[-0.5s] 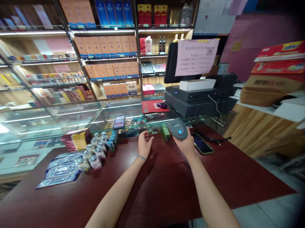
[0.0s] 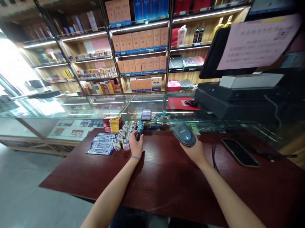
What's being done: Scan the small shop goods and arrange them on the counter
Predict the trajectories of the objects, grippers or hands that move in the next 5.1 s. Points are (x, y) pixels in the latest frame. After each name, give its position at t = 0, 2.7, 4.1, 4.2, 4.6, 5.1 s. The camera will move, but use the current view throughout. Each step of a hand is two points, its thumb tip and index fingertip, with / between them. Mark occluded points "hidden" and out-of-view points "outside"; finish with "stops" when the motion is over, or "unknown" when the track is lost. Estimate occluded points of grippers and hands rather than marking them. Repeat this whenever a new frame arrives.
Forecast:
gray handheld barcode scanner: (184, 135) hidden (225, 130) stops
blue-green gum pack: (138, 136) (146, 138) (184, 127) stops
left hand: (142, 135)/(138, 131) (145, 137)/(144, 133) (185, 129)/(183, 125) stops

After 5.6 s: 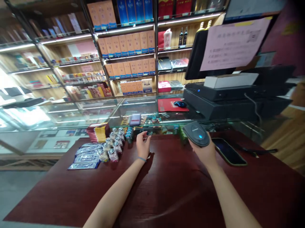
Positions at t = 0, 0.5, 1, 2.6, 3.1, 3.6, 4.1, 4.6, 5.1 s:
gray handheld barcode scanner: (193, 137) (177, 142) (172, 145) hidden (180, 142) (194, 137) (210, 131) stops
blue-green gum pack: (129, 138) (129, 138) (129, 137) (136, 142) (143, 145) (167, 137) (176, 132) stops
left hand: (150, 136)/(147, 132) (134, 141)/(129, 134) (135, 143)/(132, 134) (134, 140)/(134, 136) (142, 142)/(139, 140) (168, 137)/(163, 134) (178, 133)/(176, 131) stops

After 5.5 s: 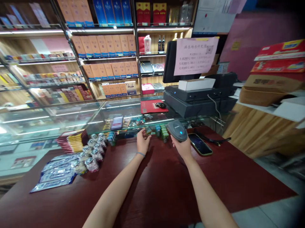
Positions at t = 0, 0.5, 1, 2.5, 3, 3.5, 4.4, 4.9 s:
gray handheld barcode scanner: (177, 130) (162, 137) (155, 145) hidden (143, 160) (157, 149) (180, 130) (181, 130)
blue-green gum pack: (111, 140) (111, 140) (111, 140) (119, 145) (119, 145) (118, 144) (152, 135) (158, 132)
left hand: (150, 136)/(145, 130) (119, 142)/(113, 138) (115, 145)/(109, 138) (117, 142)/(118, 136) (117, 142)/(118, 136) (116, 141)/(115, 134) (154, 138)/(151, 134) (159, 136)/(156, 132)
right hand: (170, 135)/(174, 131) (157, 144)/(161, 137) (152, 152)/(153, 144) unknown

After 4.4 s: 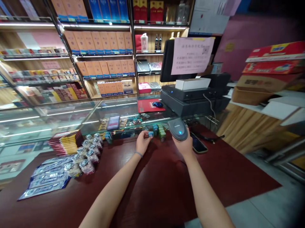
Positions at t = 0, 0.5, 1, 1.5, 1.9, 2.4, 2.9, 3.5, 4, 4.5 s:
gray handheld barcode scanner: (178, 129) (179, 129) (178, 129) (173, 131) (157, 137) (149, 144) (150, 145) hidden hidden (147, 148)
blue-green gum pack: (150, 134) (155, 132) stops
blue-green gum pack: (108, 138) (108, 138) (108, 138) (108, 138) (108, 138) (108, 138) (110, 140) (120, 143) (121, 144) (116, 144)
left hand: (151, 137)/(149, 134) (157, 135)/(154, 131) (156, 135)/(154, 130) (142, 136)/(137, 130) (115, 143)/(108, 138) (115, 143)/(105, 134) (113, 142)/(110, 135) (118, 142)/(118, 136) (119, 142)/(119, 137) (115, 141)/(115, 137)
right hand: (173, 135)/(178, 130) (173, 135)/(179, 130) (173, 134)/(179, 129) (167, 137)/(173, 130) (153, 145)/(158, 137) (147, 151)/(150, 143) (148, 151)/(150, 143) unknown

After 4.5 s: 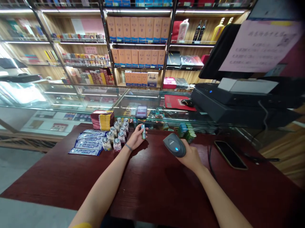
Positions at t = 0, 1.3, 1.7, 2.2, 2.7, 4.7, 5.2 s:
gray handheld barcode scanner: (175, 145) (217, 133) (217, 133) (215, 133) (198, 134) hidden hidden
blue-green gum pack: (143, 132) (185, 134) stops
blue-green gum pack: (135, 122) (135, 122) (135, 122) (135, 122) (135, 122) (142, 132) (143, 132)
left hand: (144, 129)/(143, 125) (185, 137)/(183, 131) (184, 137)/(182, 131) (185, 137)/(182, 129) (157, 130)/(153, 126) (142, 130)/(140, 125) (143, 130)/(141, 125)
right hand: (176, 151)/(178, 142) (209, 137)/(216, 135) (209, 138)/(217, 134) (207, 137)/(214, 135) (192, 140)/(198, 135) unknown

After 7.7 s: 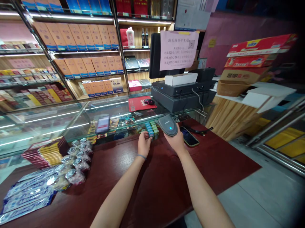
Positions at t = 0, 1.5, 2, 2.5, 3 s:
gray handheld barcode scanner: (168, 125) (131, 159) (132, 160) (130, 164) (124, 184)
small clear candy jar with silver lid: hidden (70, 182) (76, 178) (83, 180) (83, 179)
left hand: (151, 138)/(148, 134) (70, 181)/(60, 175) (83, 182)/(77, 171) (79, 183)/(76, 168) (77, 183)/(80, 166)
right hand: (164, 132)/(169, 127) (130, 168)/(131, 157) (131, 168)/(131, 159) (133, 171)/(128, 158) (131, 186)/(124, 181)

